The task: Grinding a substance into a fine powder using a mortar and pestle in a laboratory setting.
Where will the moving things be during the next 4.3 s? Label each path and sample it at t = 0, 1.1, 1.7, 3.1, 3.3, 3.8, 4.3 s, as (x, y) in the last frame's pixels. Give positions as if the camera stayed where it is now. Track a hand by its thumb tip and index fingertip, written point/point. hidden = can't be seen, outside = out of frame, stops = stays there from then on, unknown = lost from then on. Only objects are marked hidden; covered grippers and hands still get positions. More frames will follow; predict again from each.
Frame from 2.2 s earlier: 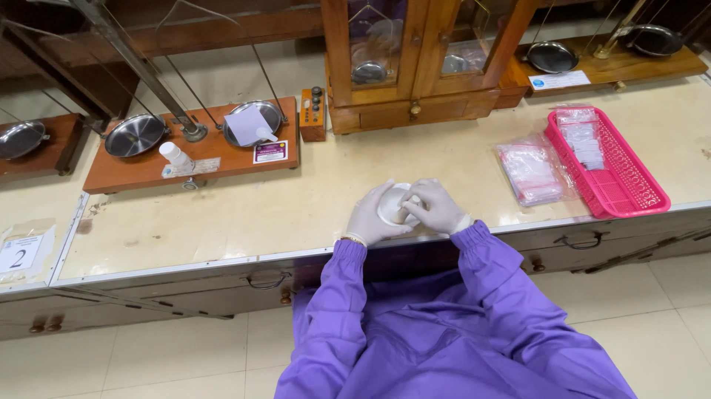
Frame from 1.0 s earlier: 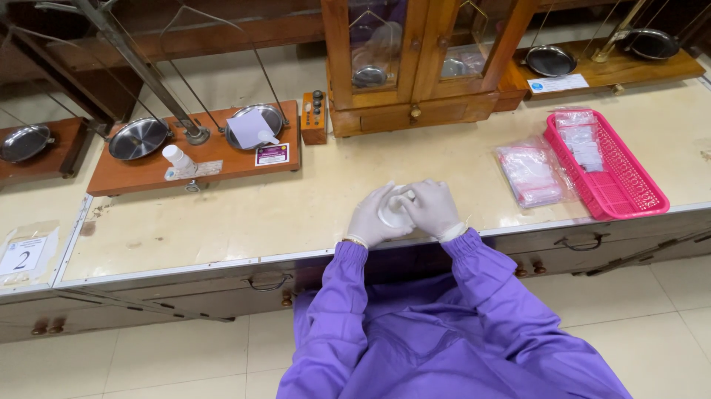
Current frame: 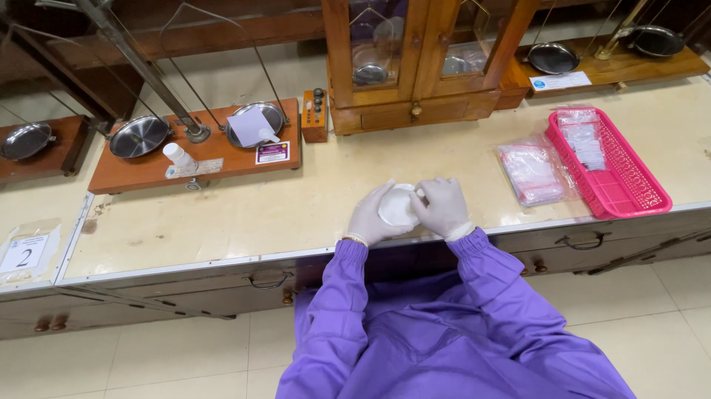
white ceramic pestle: (417, 198) (408, 196) (404, 206) (406, 209) (415, 199) stops
right hand: (412, 194)/(416, 193) (405, 195)/(407, 192) (398, 204)/(398, 200) (404, 205)/(403, 202) (412, 193)/(413, 191) (416, 199)/(415, 191) (423, 199)/(424, 192)

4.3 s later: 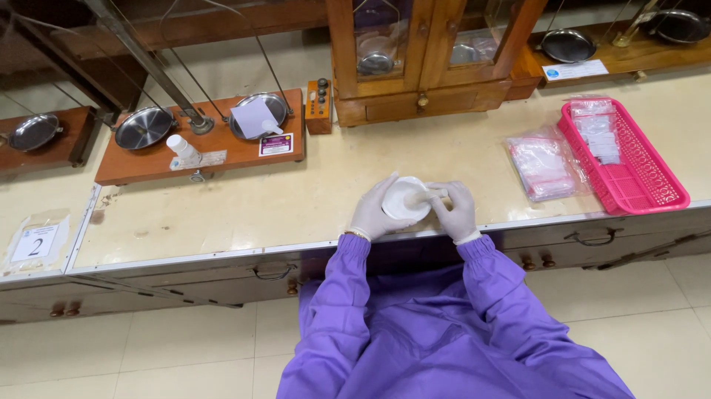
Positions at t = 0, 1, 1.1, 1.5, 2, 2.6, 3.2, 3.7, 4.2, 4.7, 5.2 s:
white ceramic pestle: (424, 196) (408, 204) (409, 205) (404, 195) (411, 190) (413, 186) (407, 192) (407, 193) (402, 194) (417, 196) (421, 198)
right hand: (428, 194)/(428, 187) (405, 207)/(401, 198) (407, 205)/(404, 199) (403, 198)/(401, 190) (405, 187)/(407, 185) (407, 187)/(407, 182) (404, 194)/(399, 187) (407, 196)/(404, 188) (403, 192)/(402, 187) (413, 188)/(417, 187) (418, 189)/(422, 188)

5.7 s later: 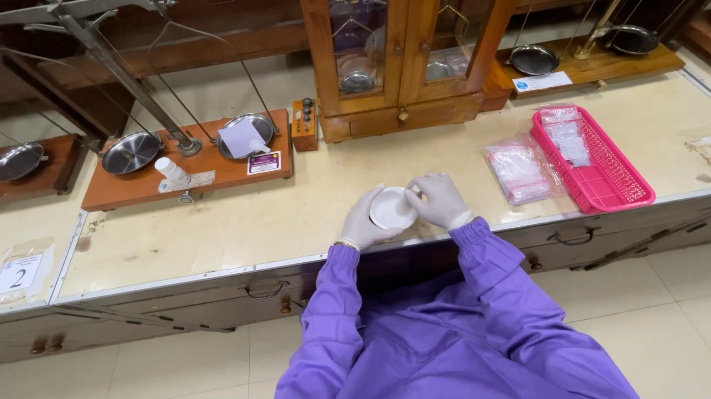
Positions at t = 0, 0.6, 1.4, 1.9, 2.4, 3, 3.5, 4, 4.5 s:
white ceramic pestle: (408, 201) (394, 199) (406, 207) (407, 207) (401, 195) (399, 204) (392, 200) (395, 206) (399, 200)
right hand: (405, 194)/(408, 192) (392, 201)/(391, 197) (402, 204)/(402, 202) (404, 206)/(406, 202) (397, 194)/(398, 190) (396, 199)/(398, 196) (388, 197)/(389, 192) (394, 205)/(391, 202) (396, 198)/(395, 194)

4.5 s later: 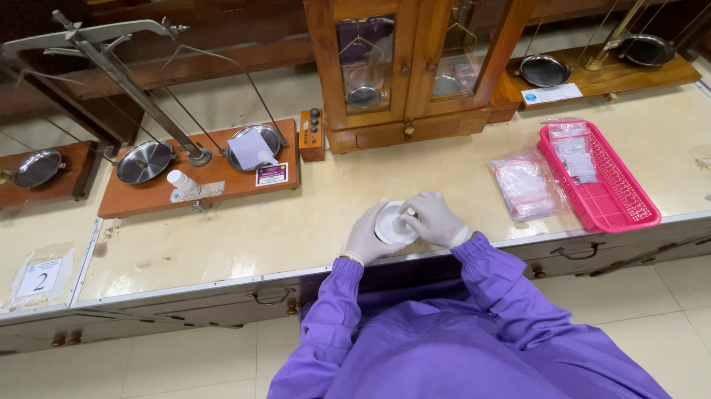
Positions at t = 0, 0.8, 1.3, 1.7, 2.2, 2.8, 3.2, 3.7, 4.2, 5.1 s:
right hand: (402, 217)/(400, 214) (420, 196)/(419, 201) (405, 230)/(401, 222) (412, 237)/(406, 228) (408, 237)/(401, 226) (397, 235)/(392, 226) (411, 226)/(410, 223) (394, 225)/(393, 222) (402, 211)/(404, 208) (402, 208)/(403, 207)

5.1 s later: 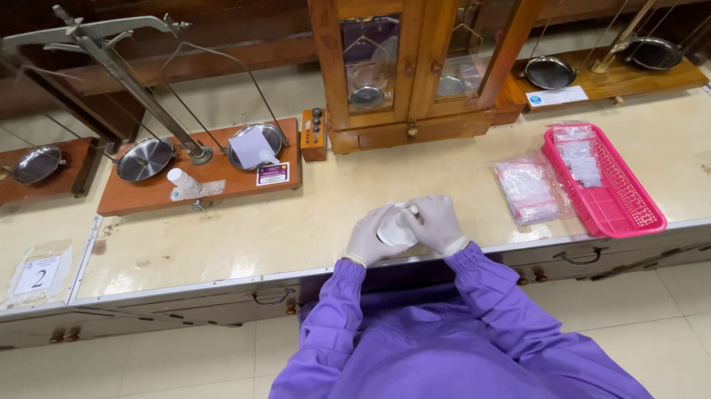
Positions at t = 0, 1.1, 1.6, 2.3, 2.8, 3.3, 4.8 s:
white ceramic pestle: (408, 215) (407, 216) (403, 221) (410, 229) (408, 237) (401, 234) (401, 227)
right hand: (405, 212)/(406, 210) (402, 212)/(403, 211) (401, 224)/(399, 218) (408, 224)/(406, 219) (401, 245)/(401, 233) (394, 249)/(394, 234) (397, 219)/(402, 219)

